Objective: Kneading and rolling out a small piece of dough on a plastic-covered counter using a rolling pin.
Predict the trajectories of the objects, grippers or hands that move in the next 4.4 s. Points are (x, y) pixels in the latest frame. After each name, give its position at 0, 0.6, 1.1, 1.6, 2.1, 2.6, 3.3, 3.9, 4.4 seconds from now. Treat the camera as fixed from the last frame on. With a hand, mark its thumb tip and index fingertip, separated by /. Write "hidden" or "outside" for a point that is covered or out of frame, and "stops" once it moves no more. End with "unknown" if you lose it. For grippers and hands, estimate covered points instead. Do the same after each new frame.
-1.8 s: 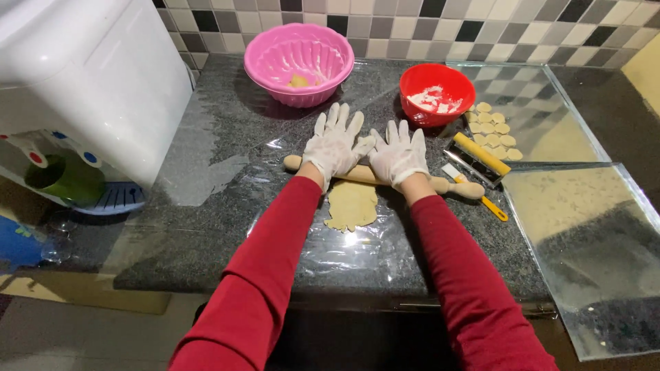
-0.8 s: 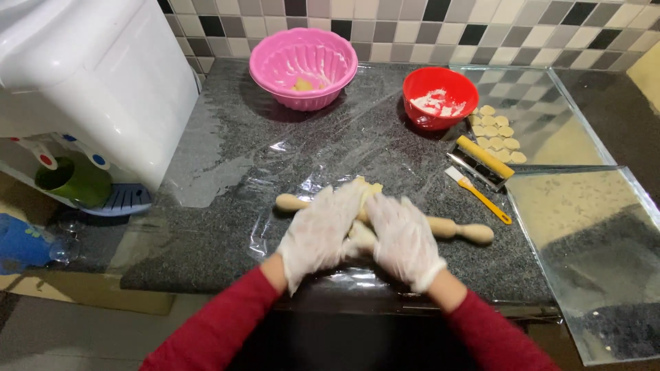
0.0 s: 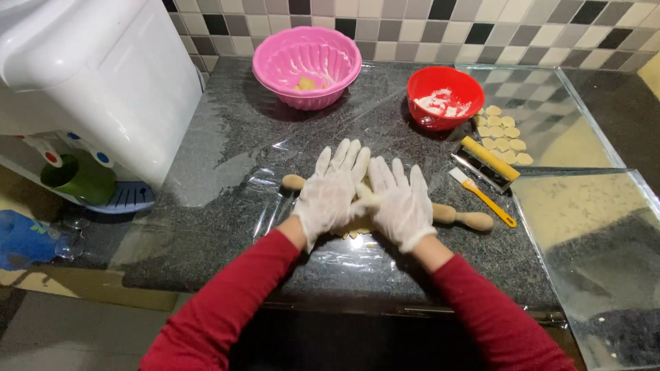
wooden rolling pin: (386, 202) (381, 236) (384, 181) (383, 207) (380, 234) (382, 186) (380, 219) (380, 211) (381, 183)
left hand: (374, 197)/(368, 152) (367, 291)/(352, 219) (373, 155)/(363, 142) (374, 218)/(366, 166) (357, 294)/(356, 229) (367, 162)/(360, 137) (360, 252)/(352, 189) (359, 222)/(355, 173) (366, 158)/(349, 126)
right hand: (362, 199)/(369, 167) (350, 270)/(362, 231) (374, 158)/(371, 137) (366, 220)/(364, 181) (387, 275)/(394, 230) (394, 177)/(392, 157) (381, 245)/(395, 208) (357, 223)/(393, 189) (373, 166)/(376, 144)

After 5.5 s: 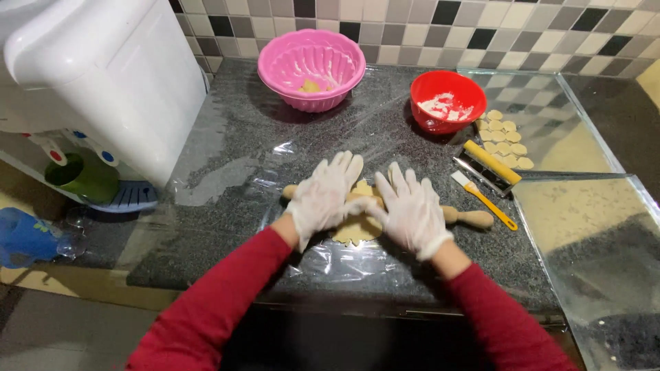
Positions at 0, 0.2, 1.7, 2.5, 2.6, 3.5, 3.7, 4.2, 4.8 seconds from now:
wooden rolling pin: (387, 206) (387, 184) (389, 194) (387, 232) (386, 240) (388, 178) (389, 187) (387, 228) (386, 213)
left hand: (372, 206)/(359, 159) (373, 151)/(359, 132) (376, 175)/(370, 147) (363, 245)/(371, 204) (356, 261)/(364, 225) (366, 141)/(362, 127) (363, 157)/(365, 140) (353, 238)/(364, 201) (359, 218)/(368, 182)
right hand: (364, 202)/(379, 175) (369, 157)/(379, 140) (365, 196)/(374, 161) (359, 256)/(366, 221) (359, 280)/(365, 239) (365, 145)/(374, 132) (364, 162)/(372, 142) (348, 256)/(365, 217) (339, 222)/(362, 190)

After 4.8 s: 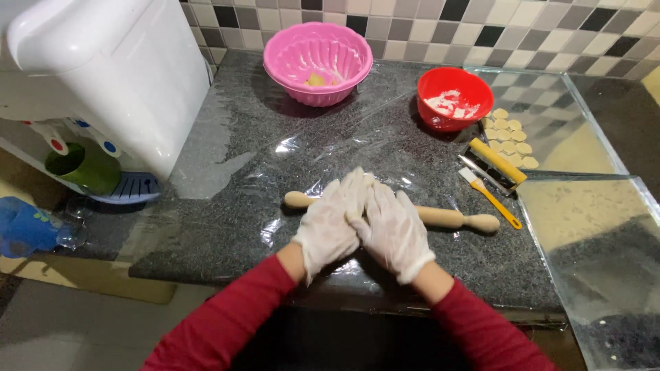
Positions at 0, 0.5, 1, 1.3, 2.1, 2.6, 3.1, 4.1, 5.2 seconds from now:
wooden rolling pin: (391, 211) (390, 173) (393, 218) (392, 234) (395, 199) (393, 175) (410, 166) (422, 164) (424, 163)
flattened piece of dough: (366, 207) (366, 207) (366, 207) (366, 207) (366, 207) (366, 207) (366, 207) (364, 207) (384, 165)
left hand: (363, 216)/(374, 180) (364, 144)/(369, 118) (375, 226)/(380, 185) (369, 261)/(373, 217) (381, 193)/(384, 154) (358, 141)/(364, 113) (366, 145)/(370, 131) (370, 213)/(352, 184) (379, 155)/(380, 138)
right hand: (344, 220)/(367, 187) (354, 139)/(371, 125) (340, 235)/(375, 199) (338, 273)/(371, 223) (358, 198)/(376, 179) (361, 151)/(376, 153) (375, 171)/(391, 161) (387, 141)/(406, 145) (397, 111)/(379, 132)

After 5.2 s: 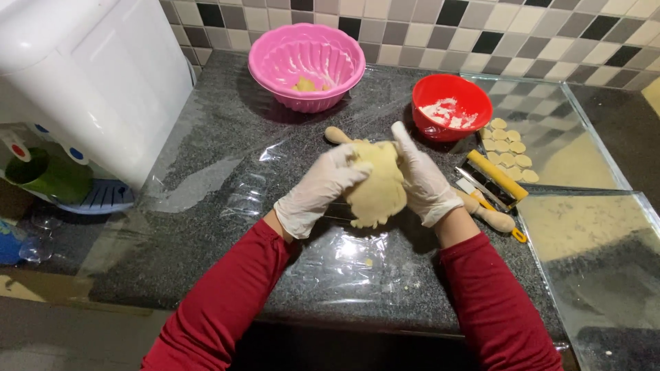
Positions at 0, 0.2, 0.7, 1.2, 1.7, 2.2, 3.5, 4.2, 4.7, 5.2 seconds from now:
flattened piece of dough: (375, 183) (359, 168) (360, 166) (368, 163) (370, 170) (385, 155) (388, 158) (380, 165) (369, 175) (364, 171)
left hand: (370, 170)/(371, 151) (359, 152)/(351, 131) (374, 170)/(358, 139) (376, 167)/(371, 153) (372, 162)/(370, 152) (383, 166)/(372, 149) (375, 171)/(369, 168) (381, 174)/(375, 158) (370, 158)/(366, 152) (379, 163)/(369, 152)
right hand: (390, 123)/(371, 145) (363, 164)/(364, 168) (354, 161)/(363, 168) (359, 157)/(369, 161) (368, 157)/(376, 164) (393, 135)/(399, 142) (379, 140)/(386, 145) (364, 153)/(373, 160) (365, 160)/(373, 158) (352, 173)/(357, 166)

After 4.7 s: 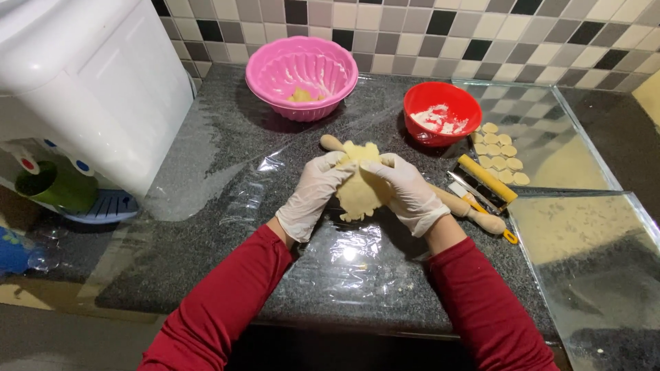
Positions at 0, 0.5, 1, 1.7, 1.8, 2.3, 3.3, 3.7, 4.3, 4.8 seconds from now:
wooden rolling pin: (411, 183) (411, 183) (411, 183) (411, 183) (411, 183) (411, 183) (411, 183) (411, 183) (411, 180) (371, 202)
flattened piece of dough: (362, 180) (357, 177) (352, 177) (352, 174) (349, 167) (352, 164) (362, 172) (359, 168) (359, 215) (353, 228)
left hand: (362, 163)/(358, 158) (370, 169)/(362, 158) (363, 156)/(357, 146) (363, 162)/(355, 154) (351, 155)/(345, 149) (368, 156)/(357, 145) (360, 163)/(366, 154) (344, 144)/(352, 149) (362, 190)/(360, 187) (353, 174)/(353, 149)
right hand: (356, 166)/(365, 163) (345, 178)/(349, 172) (338, 169)/(341, 163) (337, 181)/(345, 175) (334, 187)/(342, 180) (338, 187)/(344, 176) (348, 183)/(356, 171) (351, 171)/(358, 160) (378, 182)/(392, 167) (353, 206)/(353, 189)

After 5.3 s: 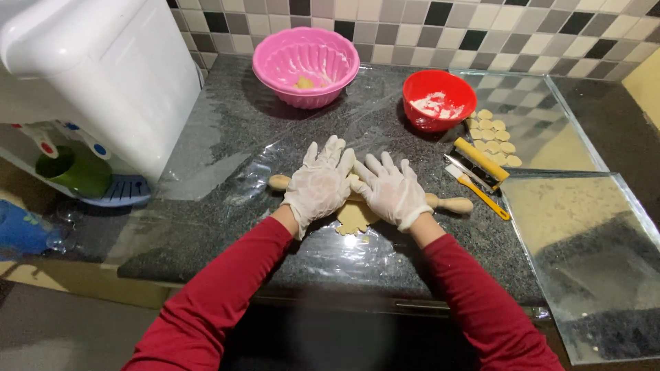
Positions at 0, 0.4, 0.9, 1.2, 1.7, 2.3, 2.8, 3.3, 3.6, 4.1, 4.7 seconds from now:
wooden rolling pin: (370, 195) (370, 213) (365, 218) (371, 195) (363, 221) (363, 220) (373, 203) (366, 238) (366, 211) (377, 201) (360, 237)
left hand: (355, 182)/(352, 154) (350, 217)/(350, 180) (314, 211)/(305, 174) (334, 173)/(323, 148) (329, 237)/(312, 176) (330, 231)/(309, 176) (345, 186)/(330, 144) (327, 260)/(311, 202) (335, 209)/(328, 152) (345, 179)/(327, 138) (329, 270)/(303, 205)
right hand: (350, 185)/(353, 165) (348, 226)/(360, 191) (410, 226)/(430, 203) (413, 182)/(417, 165) (405, 233)/(421, 197) (405, 227)/(427, 196) (405, 184)/(418, 167) (397, 260)/(433, 230) (407, 207)/(421, 188) (413, 193)/(412, 177) (402, 260)/(424, 226)

